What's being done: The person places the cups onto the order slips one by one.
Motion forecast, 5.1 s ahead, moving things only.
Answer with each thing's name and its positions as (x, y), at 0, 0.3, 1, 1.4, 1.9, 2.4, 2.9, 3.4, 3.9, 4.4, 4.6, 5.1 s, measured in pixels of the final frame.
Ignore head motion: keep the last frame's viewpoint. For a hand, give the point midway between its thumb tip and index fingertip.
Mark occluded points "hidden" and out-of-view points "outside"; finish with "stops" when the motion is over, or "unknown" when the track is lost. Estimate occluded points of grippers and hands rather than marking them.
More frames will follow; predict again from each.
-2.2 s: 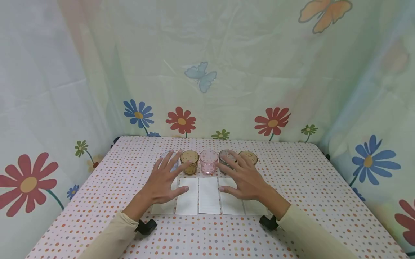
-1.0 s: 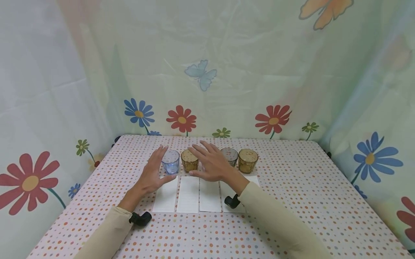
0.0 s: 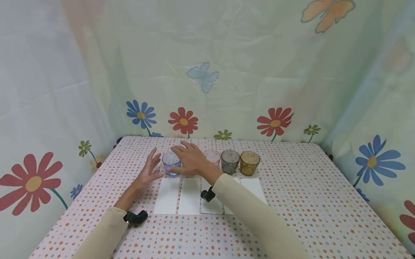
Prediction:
blue translucent cup: (172, 163) (172, 163) (172, 165) (171, 166) (171, 171) (170, 179) (167, 184) stops
right hand: (179, 159) (178, 158) (179, 161) (178, 162) (177, 168) (177, 175) (174, 181) (173, 181) (179, 169) (187, 164) (189, 161) (193, 158)

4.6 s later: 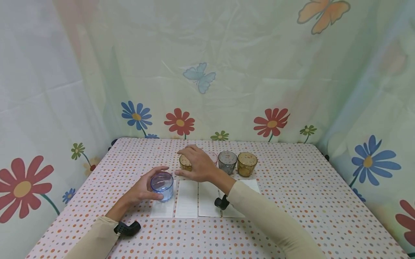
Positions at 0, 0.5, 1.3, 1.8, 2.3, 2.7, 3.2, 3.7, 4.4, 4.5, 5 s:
amber translucent cup: (187, 163) (187, 163) (187, 163) (188, 165) (188, 165) (186, 164) (188, 168) (188, 175) (187, 187) stops
right hand: (186, 163) (190, 160) (196, 158) (196, 160) (195, 160) (193, 159) (194, 163) (194, 170) (193, 181) (193, 183) (193, 187)

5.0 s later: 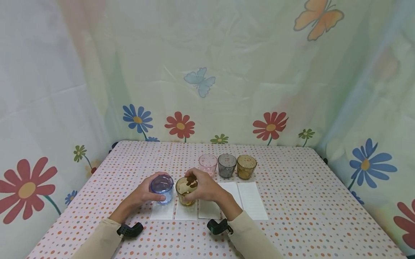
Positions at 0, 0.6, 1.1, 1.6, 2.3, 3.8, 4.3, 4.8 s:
right hand: (193, 189) (193, 182) (208, 164) (213, 157) (216, 156) (217, 158) (217, 160) (218, 163)

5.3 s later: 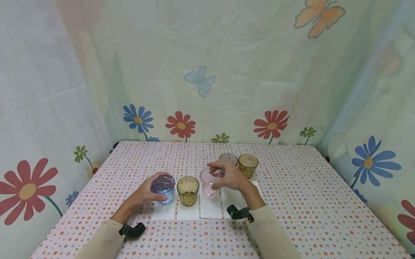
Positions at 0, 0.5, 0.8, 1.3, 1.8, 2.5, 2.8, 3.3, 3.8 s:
right hand: (218, 176) (219, 183) (219, 185) (220, 173) (223, 159) (228, 156) (230, 157) (233, 159) (235, 161)

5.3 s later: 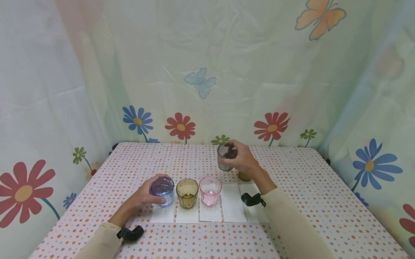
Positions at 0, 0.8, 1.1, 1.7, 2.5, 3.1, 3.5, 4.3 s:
gray translucent cup: (227, 157) (229, 170) (231, 172) (235, 180) (233, 190) stops
right hand: (231, 153) (234, 166) (236, 169) (238, 177) (237, 190) (236, 192) (236, 191) (240, 176)

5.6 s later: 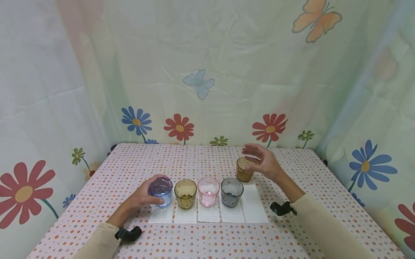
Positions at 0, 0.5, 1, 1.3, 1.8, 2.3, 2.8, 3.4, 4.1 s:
right hand: (253, 156) (255, 156) (252, 156) (250, 157) (249, 157) (248, 161) (246, 164) (248, 164) (251, 161)

